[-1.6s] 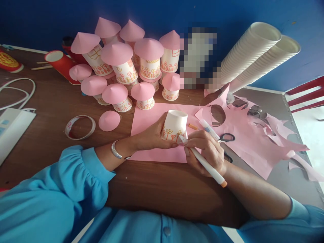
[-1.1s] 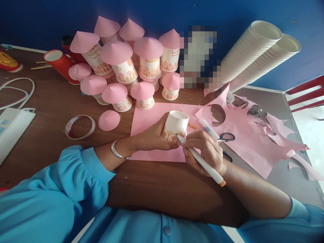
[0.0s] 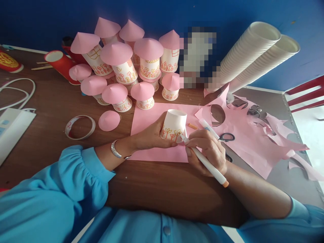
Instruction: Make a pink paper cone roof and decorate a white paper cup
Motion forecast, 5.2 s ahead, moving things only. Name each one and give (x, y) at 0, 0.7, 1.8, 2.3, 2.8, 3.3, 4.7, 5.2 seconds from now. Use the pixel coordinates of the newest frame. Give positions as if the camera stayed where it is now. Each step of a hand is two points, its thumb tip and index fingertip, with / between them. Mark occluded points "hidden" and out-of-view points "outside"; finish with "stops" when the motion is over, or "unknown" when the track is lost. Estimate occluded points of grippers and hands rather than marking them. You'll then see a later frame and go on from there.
white paper cup with flower drawings: (174, 126) (174, 125) (173, 123) (174, 122) stops
left hand: (180, 145)/(181, 118) (181, 144)/(181, 118) (179, 145)/(181, 119) (178, 145)/(182, 119) (174, 136)/(180, 120) (177, 139)/(180, 122) stops
right hand: (189, 145)/(186, 148) (187, 145)/(184, 147) (182, 155)/(182, 144) (185, 158)/(183, 146) (188, 163)/(183, 148) (188, 165)/(184, 144) (184, 148)/(184, 149) (184, 147)/(184, 149)

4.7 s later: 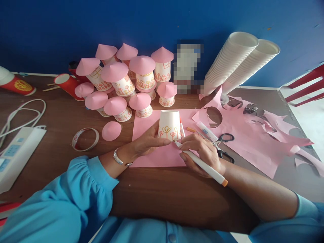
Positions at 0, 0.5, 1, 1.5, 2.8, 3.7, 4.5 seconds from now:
left hand: (173, 142)/(178, 129) (173, 143)/(178, 129) (173, 142)/(178, 127) (173, 142)/(178, 128) (175, 143)/(177, 126) (173, 142)/(177, 129) (176, 148)/(179, 132)

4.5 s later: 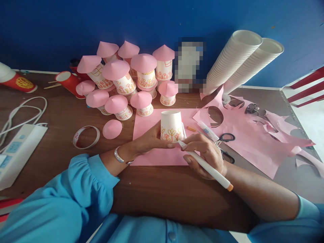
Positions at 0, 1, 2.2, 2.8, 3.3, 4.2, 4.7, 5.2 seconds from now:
left hand: (177, 147)/(180, 131) (176, 143)/(183, 132) (176, 144)/(178, 131) (177, 146)/(179, 133) (175, 144)/(178, 125) (179, 146)/(181, 123) stops

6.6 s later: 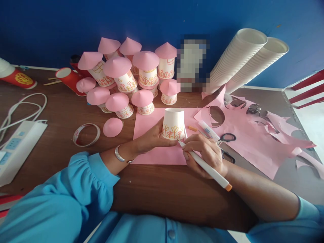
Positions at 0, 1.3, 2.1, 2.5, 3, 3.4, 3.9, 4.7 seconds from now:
white marker with orange end: (205, 165) (203, 164) (193, 166) (192, 166) (204, 162) (202, 160) (204, 163) (205, 164)
right hand: (186, 151)/(182, 151) (185, 149)/(182, 150) (178, 151)/(176, 152) (178, 151)/(175, 151) (185, 149)/(184, 147) (183, 150)/(182, 148) (185, 150)/(182, 151) (187, 149)/(184, 150)

